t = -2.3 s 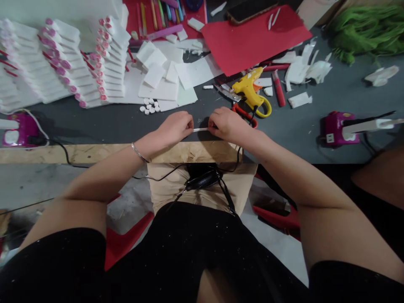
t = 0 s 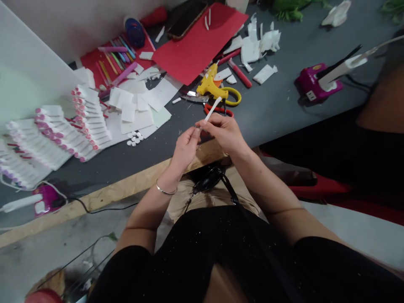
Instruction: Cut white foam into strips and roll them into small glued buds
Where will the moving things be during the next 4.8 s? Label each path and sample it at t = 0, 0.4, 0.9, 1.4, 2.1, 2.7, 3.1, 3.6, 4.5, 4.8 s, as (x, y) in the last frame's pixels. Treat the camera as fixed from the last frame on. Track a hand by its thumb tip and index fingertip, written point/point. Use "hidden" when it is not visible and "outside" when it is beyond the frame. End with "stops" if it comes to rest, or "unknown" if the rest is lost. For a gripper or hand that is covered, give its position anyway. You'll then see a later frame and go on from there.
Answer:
white foam strip: (211, 111) (216, 104) (222, 101) (219, 102) (223, 106) (225, 104) (223, 102) (205, 116) (189, 81) (192, 93)
left hand: (204, 125)/(202, 138) (203, 125)/(200, 141) (208, 130)/(204, 147) (201, 140)/(206, 140) (207, 140)/(196, 142) (207, 139)/(189, 137) (207, 140)/(197, 139) (196, 142)/(197, 142) (177, 111)/(170, 116) (173, 110)/(170, 111)
right hand: (196, 121)/(198, 130) (202, 114)/(198, 122) (200, 116)/(200, 124) (195, 116)/(198, 126) (197, 121)/(197, 130) (196, 138)/(195, 133) (197, 139)/(199, 133) (191, 143)/(194, 132) (168, 114)/(174, 108) (165, 103)/(175, 106)

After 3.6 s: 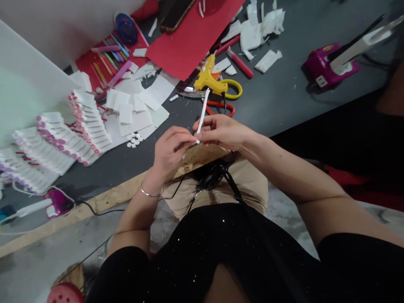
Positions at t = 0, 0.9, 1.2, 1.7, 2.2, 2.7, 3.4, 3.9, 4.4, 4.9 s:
white foam strip: (203, 114) (184, 77) (188, 89) (189, 87) (196, 94) (194, 93) (188, 104) (193, 120) (174, 114) (174, 110)
left hand: (195, 141)/(196, 142) (173, 110)/(168, 116) (170, 109)/(167, 110) (167, 108)/(166, 114) (165, 108)/(167, 115) (169, 113)/(169, 108) (161, 108)/(164, 111) (175, 113)/(175, 118) (175, 111)/(175, 118) (174, 111)/(177, 112)
right hand: (189, 143)/(193, 130) (164, 113)/(171, 107) (159, 103)/(171, 105) (160, 105)/(168, 107) (161, 107)/(169, 111) (162, 109)/(169, 112) (178, 100)/(170, 102) (169, 115)/(179, 119) (173, 117)/(179, 121) (172, 113)/(179, 116)

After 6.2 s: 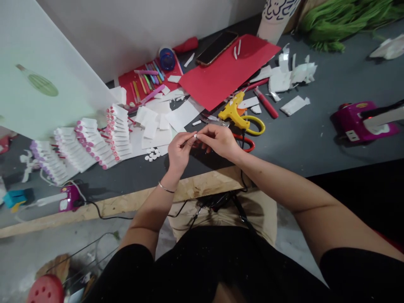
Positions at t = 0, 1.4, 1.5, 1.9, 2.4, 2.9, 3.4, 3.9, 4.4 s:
left hand: (197, 138)/(198, 135) (202, 145)/(194, 143) (201, 144)/(194, 143) (198, 142)/(194, 139) (195, 139)/(197, 136) (196, 140)/(198, 136) (198, 139)/(196, 136) (198, 141)/(196, 133) (201, 144)/(193, 141)
right hand: (193, 136)/(197, 139) (194, 142)/(195, 144) (195, 142)/(195, 144) (195, 140)/(195, 143) (197, 139)/(198, 141) (200, 138)/(198, 139) (199, 139)/(196, 141) stops

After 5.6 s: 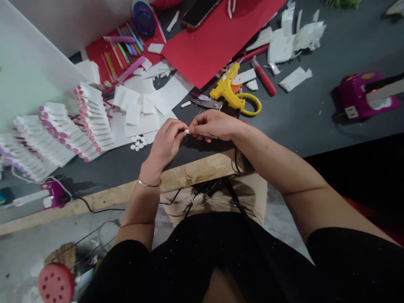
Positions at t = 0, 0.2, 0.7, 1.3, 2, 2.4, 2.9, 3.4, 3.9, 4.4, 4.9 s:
white foam strip: (188, 131) (188, 130) (187, 129) (186, 131) (187, 128) (182, 126) (191, 126) (192, 127) (195, 128) (192, 123) (181, 129)
red paper sheet: (219, 40) (219, 40) (219, 40) (219, 40) (219, 40) (219, 40) (212, 37) (211, 38) (209, 23) (204, 47) (204, 47)
black smartphone: hidden hidden hidden hidden hidden hidden hidden hidden (243, 27) (278, 83) (271, 91)
right hand: (189, 134)/(190, 135) (185, 136)/(188, 136) (182, 136)/(189, 135) (185, 138)/(191, 131) (184, 130)/(189, 130) (183, 132)/(184, 133) (253, 48)/(242, 47) (262, 36)/(257, 45) (252, 15)/(255, 7) (308, 101)/(314, 91) (184, 126)/(187, 132)

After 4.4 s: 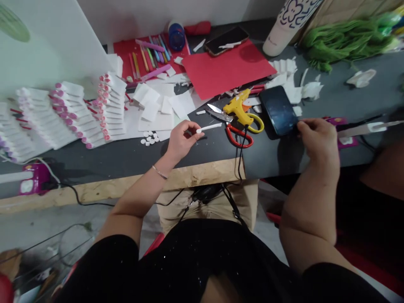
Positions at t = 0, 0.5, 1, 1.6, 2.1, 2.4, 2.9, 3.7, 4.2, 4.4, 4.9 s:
white foam strip: (208, 127) (197, 131) (200, 121) (194, 114) (190, 110) (191, 111) (191, 110) (199, 117) (195, 111) (189, 109) (191, 106)
yellow glue gun: (238, 107) (238, 107) (238, 107) (241, 105) (236, 110) (260, 101) (274, 120) (249, 114) stops
red and yellow handled scissors: (232, 121) (232, 121) (232, 121) (232, 121) (232, 121) (232, 121) (232, 121) (217, 133) (230, 132) (224, 138) (223, 140)
left hand: (205, 133)/(198, 133) (205, 131)/(196, 133) (201, 127)/(190, 126) (191, 117)/(182, 119) (186, 112)/(178, 116) (187, 112)/(179, 117) (188, 111)/(180, 116) (197, 125)/(187, 123) (190, 116)/(184, 118) (183, 114)/(181, 116) (188, 116)/(185, 119)
right hand: (299, 128)/(305, 121) (201, 129)/(201, 135) (225, 126)/(222, 127) (235, 131)/(233, 125) (232, 126)/(237, 114) (259, 112)/(254, 106) (286, 111)/(266, 130) (220, 147)/(222, 135) (220, 150)/(224, 132) (215, 158)/(225, 138) (207, 149)/(222, 140)

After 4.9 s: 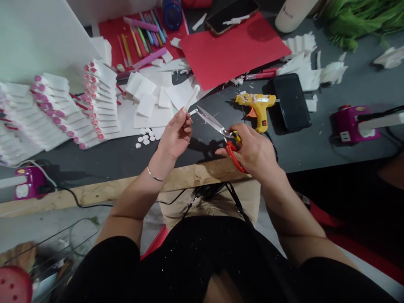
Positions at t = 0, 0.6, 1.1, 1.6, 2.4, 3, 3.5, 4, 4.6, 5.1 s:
white foam strip: (192, 98) (198, 106) (203, 102) (206, 102) (203, 121) (200, 120) (199, 119) (190, 112) stops
yellow glue gun: (258, 105) (258, 105) (258, 105) (258, 105) (258, 105) (256, 101) (299, 88) (237, 123) (226, 125) (224, 126)
red and yellow handled scissors: (229, 136) (222, 136) (224, 136) (226, 137) (223, 127) (217, 135) stops
left hand: (188, 109)/(185, 113) (193, 114)/(191, 113) (196, 113)/(192, 117) (197, 114)/(194, 117) (207, 124)/(206, 117) (205, 122)/(202, 117) (205, 121)/(201, 114) (194, 112)/(191, 108) stops
right hand: (211, 147)/(227, 135) (208, 147)/(221, 136) (208, 147)/(221, 138) (206, 152)/(222, 139) (218, 136)/(224, 124) (250, 117)/(261, 109) (266, 109)/(263, 108) (224, 132)/(221, 137) (216, 136)/(223, 140) (210, 139)/(221, 141)

